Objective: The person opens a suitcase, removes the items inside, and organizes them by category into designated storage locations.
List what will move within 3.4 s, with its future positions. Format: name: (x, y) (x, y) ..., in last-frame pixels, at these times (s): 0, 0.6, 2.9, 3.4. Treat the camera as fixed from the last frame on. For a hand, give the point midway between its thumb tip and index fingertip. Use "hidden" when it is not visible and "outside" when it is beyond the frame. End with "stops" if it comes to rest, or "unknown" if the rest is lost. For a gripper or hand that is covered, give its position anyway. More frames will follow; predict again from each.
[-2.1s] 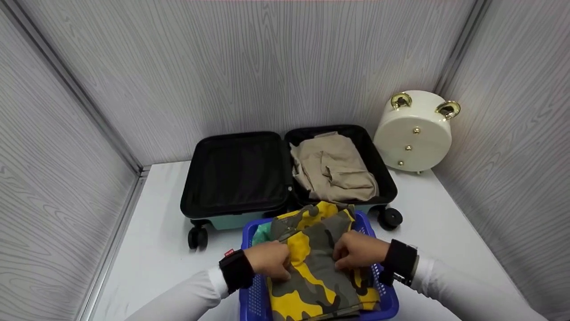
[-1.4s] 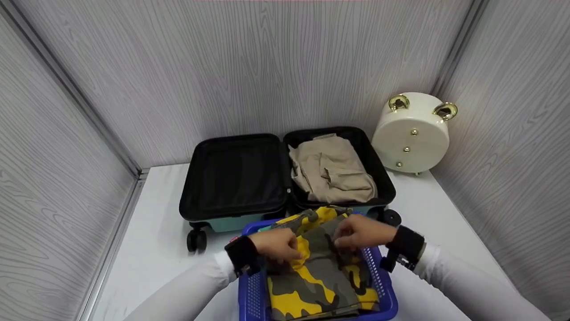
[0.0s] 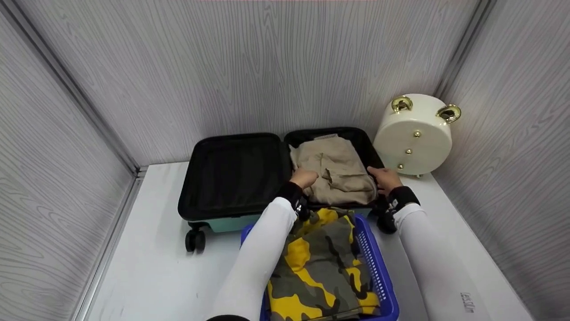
beige garment: (332, 170) (332, 171) (339, 161) (340, 170)
left hand: (308, 170) (312, 176) (311, 158) (314, 145)
right hand: (369, 165) (361, 176) unknown

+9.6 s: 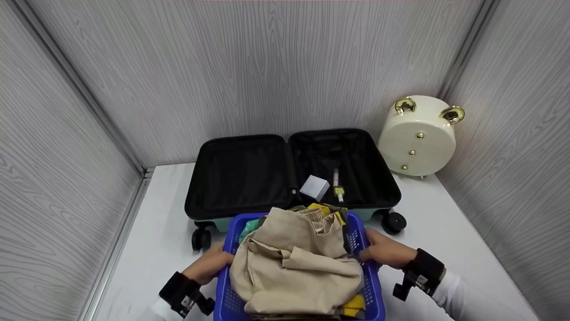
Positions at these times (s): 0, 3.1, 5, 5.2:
blue plastic basket: (298, 270) (132, 187) (144, 191) (145, 192)
left hand: (237, 255) (107, 214) (109, 205) (156, 183)
right hand: (353, 245) (348, 202) stops

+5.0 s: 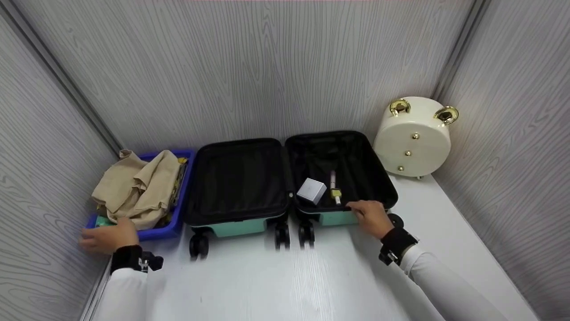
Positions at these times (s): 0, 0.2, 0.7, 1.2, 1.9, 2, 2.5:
left hand: (105, 213) (152, 189) (240, 210) stops
right hand: (346, 203) (346, 203) (345, 202) (349, 195) (402, 138) (405, 134) unknown

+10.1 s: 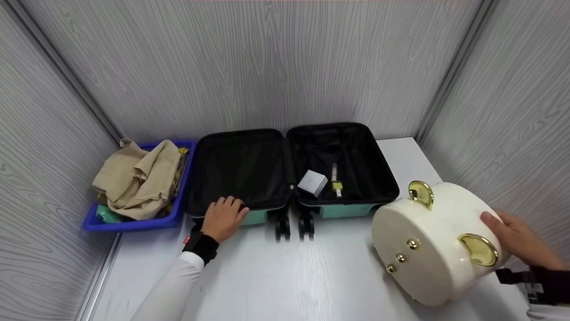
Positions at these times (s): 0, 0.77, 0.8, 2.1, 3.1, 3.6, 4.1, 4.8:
cream round drawer organizer with gold ears: (437, 243) (388, 244) (387, 243) (379, 239) (393, 242) stops
left hand: (241, 203) (243, 202) (244, 202) (333, 227) (348, 229) (331, 232) (321, 234) (313, 190)
right hand: (473, 208) (417, 220) (415, 219) (382, 190) (381, 202) stops

